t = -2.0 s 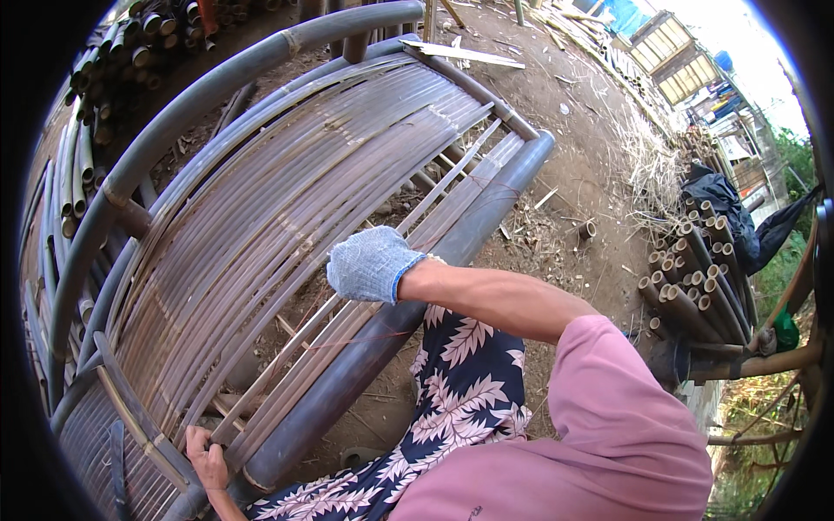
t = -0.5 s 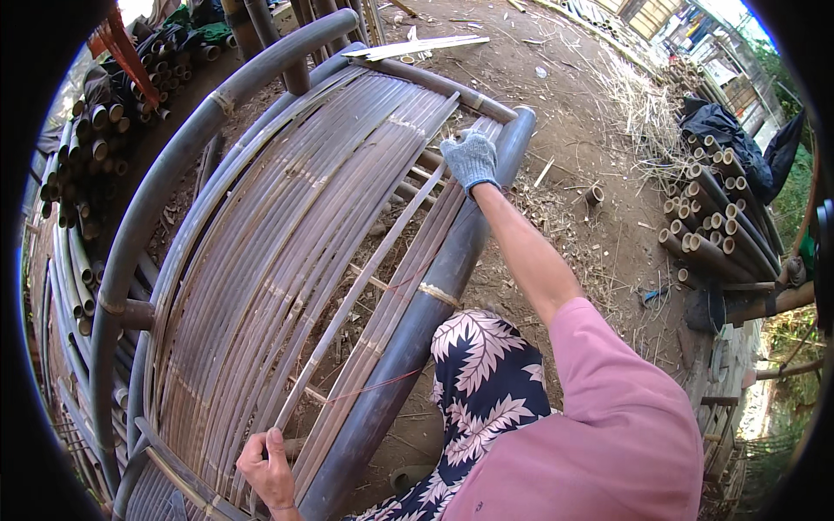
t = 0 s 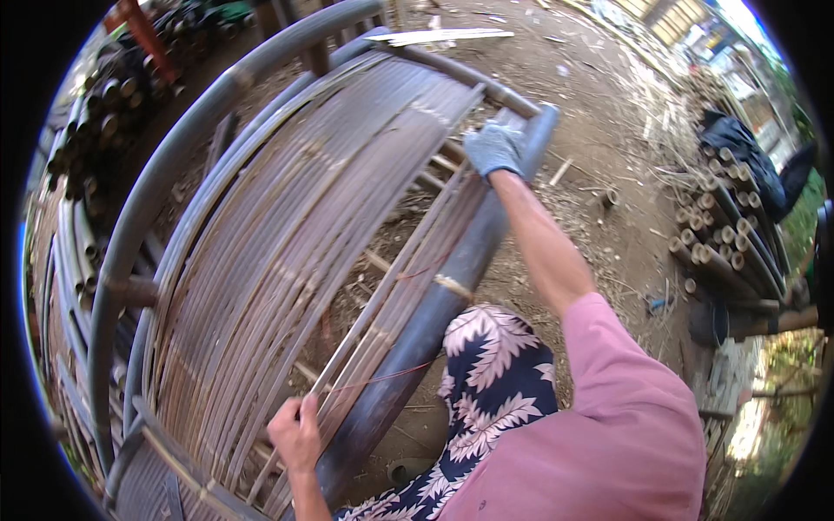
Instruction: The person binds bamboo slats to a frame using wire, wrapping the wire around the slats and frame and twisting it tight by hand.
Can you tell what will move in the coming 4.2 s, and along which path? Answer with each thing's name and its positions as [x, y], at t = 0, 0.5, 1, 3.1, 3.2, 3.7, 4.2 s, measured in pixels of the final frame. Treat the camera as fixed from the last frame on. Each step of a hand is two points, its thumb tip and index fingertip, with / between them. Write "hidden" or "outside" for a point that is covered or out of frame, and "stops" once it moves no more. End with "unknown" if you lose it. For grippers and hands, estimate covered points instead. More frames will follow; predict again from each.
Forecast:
long bamboo slat: [386, 285] [314, 392] [319, 404] [329, 385] stops
thin copper wire: [380, 378] hidden hidden [280, 478] [282, 456] [292, 448] [341, 432]
left hand: [314, 396]/[311, 407] [263, 434]/[261, 430] [279, 468]/[274, 467] [239, 464]/[240, 454] [267, 456]/[270, 442] [273, 444]/[275, 442] [259, 461]/[260, 453]
right hand: [462, 125]/[461, 127] [341, 379]/[319, 366] [335, 378]/[318, 370] [435, 172]/[433, 158] [332, 333]/[338, 333] [285, 435]/[279, 423] [519, 427]/[517, 421]

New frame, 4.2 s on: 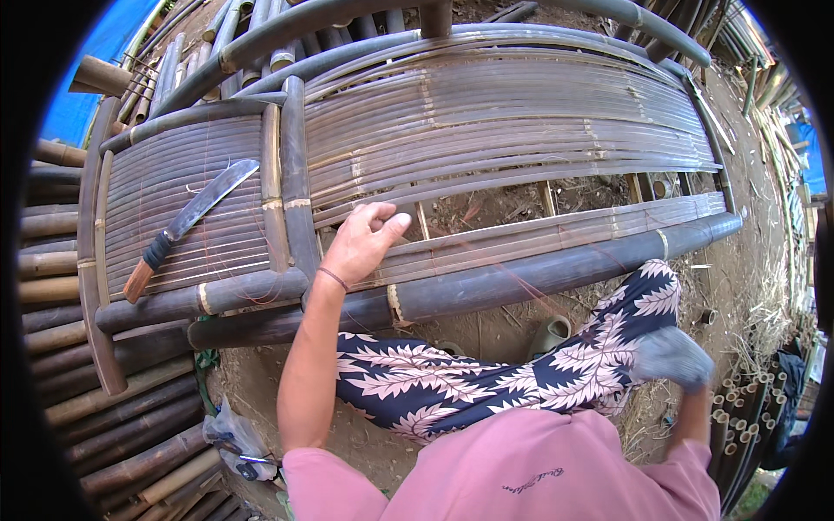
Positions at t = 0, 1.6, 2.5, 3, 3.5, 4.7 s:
thin copper wire: [502, 267] [438, 270] hidden hidden hidden hidden
thin copper wire: [563, 237] [563, 237] [636, 260] [507, 286] [550, 216] [552, 234]
left hand: [409, 223]/[401, 222] [431, 245]/[426, 251] [604, 244]/[604, 237] [495, 211]/[500, 209] [525, 209]/[517, 212] [537, 228]/[527, 231]
right hand: [632, 370]/[634, 364] [455, 301]/[464, 303] [666, 298]/[677, 268] [603, 189]/[603, 191] [620, 162]/[614, 149] [568, 247]/[578, 242]

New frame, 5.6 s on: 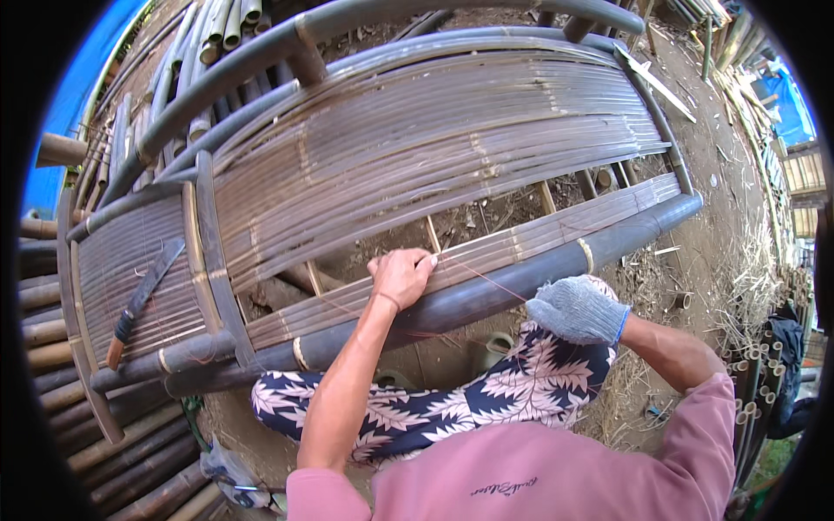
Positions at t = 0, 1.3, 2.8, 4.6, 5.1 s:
thin copper wire: [489, 280] [366, 319] stops
thin copper wire: [571, 232] [577, 219] [527, 213] [619, 204] [586, 249]
left hand: [430, 255]/[429, 258] [561, 222]/[562, 214] [523, 201]/[515, 199] [531, 219]/[523, 226] [530, 206]/[522, 212]
right hand: [544, 307]/[547, 300] [601, 218]/[601, 211] [550, 193]/[544, 191] [660, 178]/[649, 185] [622, 283]/[622, 278]

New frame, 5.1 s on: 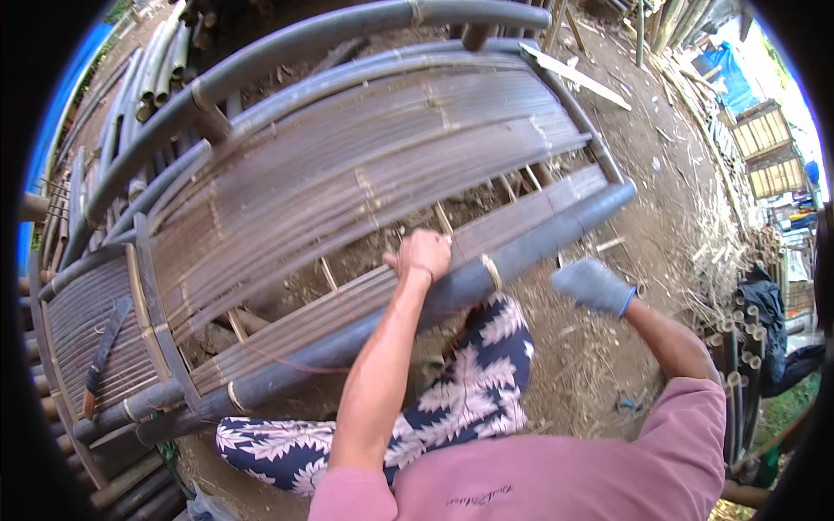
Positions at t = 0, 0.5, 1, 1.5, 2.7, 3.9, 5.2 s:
thin copper wire: [508, 263] [547, 314] hidden hidden hidden hidden hidden
thin copper wire: hidden hidden [567, 199] [643, 167] [553, 180] [598, 155] [539, 225]
left hand: [444, 231]/[439, 237] [465, 243]/[454, 211] [534, 251]/[526, 208] [584, 186]/[585, 173] [539, 180]/[536, 186] [520, 197]/[511, 205] [512, 169]/[503, 170]
right hand: [551, 290]/[551, 286] [614, 417]/[616, 419] [566, 206]/[576, 204] [681, 171]/[671, 159] [565, 184]/[559, 179] [608, 143]/[602, 160] [624, 243]/[625, 244]

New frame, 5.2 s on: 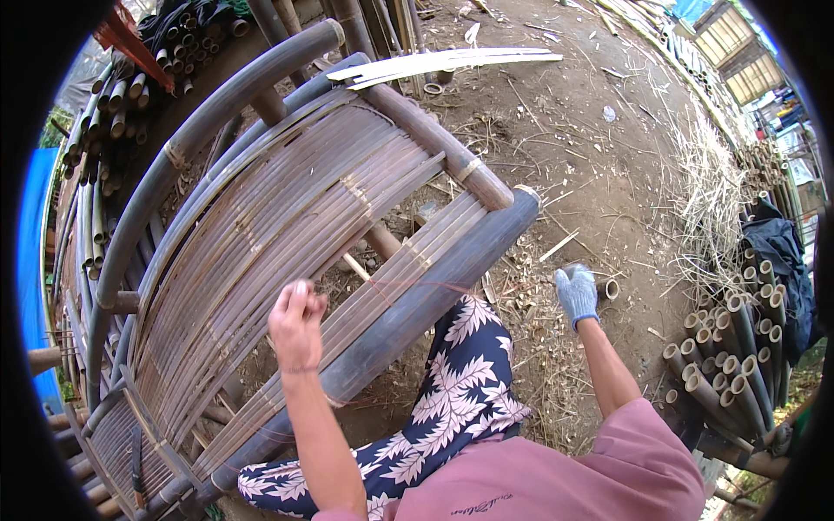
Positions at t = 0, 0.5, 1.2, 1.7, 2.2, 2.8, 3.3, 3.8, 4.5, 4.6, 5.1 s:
long bamboo slat: [261, 336] [261, 336] [262, 369] [293, 335] [290, 351] stops
thin copper wire: [424, 284] hidden hidden [401, 284] [388, 289] [357, 262] [361, 262] [459, 265] [331, 276] [355, 264] [414, 294]
left hand: [311, 284]/[313, 279] [326, 309]/[315, 299] [307, 330]/[296, 330] [301, 339]/[295, 333] [379, 302]/[372, 270] [359, 267]/[361, 263] [351, 268]/[354, 268] [361, 278]/[358, 287] [358, 280]/[364, 286] [361, 279]/[367, 282] [362, 276]/[366, 277]
right hand: [553, 266]/[556, 266] [427, 213]/[441, 218] [432, 195]/[435, 196] [415, 214]/[419, 211] [395, 320]/[403, 311] [368, 255]/[369, 251] [370, 270]/[358, 254] [600, 244]/[607, 233] [373, 211]/[371, 238] [396, 209]/[401, 214] [476, 305]/[481, 299]

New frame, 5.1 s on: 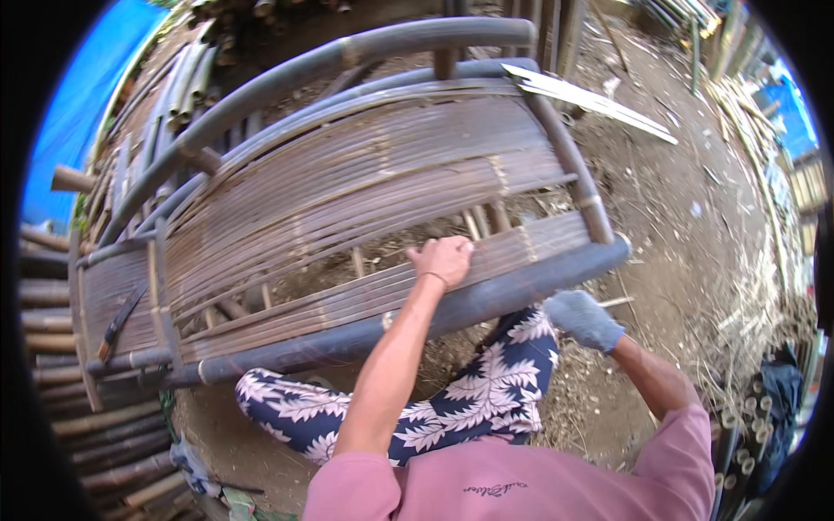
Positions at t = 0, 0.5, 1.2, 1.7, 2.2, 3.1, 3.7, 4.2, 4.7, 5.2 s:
thin copper wire: hidden [297, 329] [297, 329] [297, 329] [297, 329] [297, 329] [330, 339] [308, 304] [345, 324] [290, 311]
thin copper wire: hidden [416, 298] [383, 267] [364, 273] [478, 309] [378, 310] [353, 305] stops
left hand: [470, 244]/[468, 247] [373, 306]/[383, 297] [363, 262]/[370, 256] [357, 277]/[356, 277] [433, 330]/[440, 315] [368, 278]/[368, 284] [305, 316]/[324, 306] [274, 297]/[274, 292] [297, 290]/[302, 285] [271, 312]/[275, 314]
right hand: [555, 312]/[560, 310] [572, 301]/[597, 274] [401, 251]/[407, 252] [372, 282]/[367, 268] [649, 309]/[606, 305] [406, 334]/[413, 328] [549, 305]/[553, 299] [309, 327]/[319, 312] [311, 288]/[321, 286] [270, 326]/[268, 316]

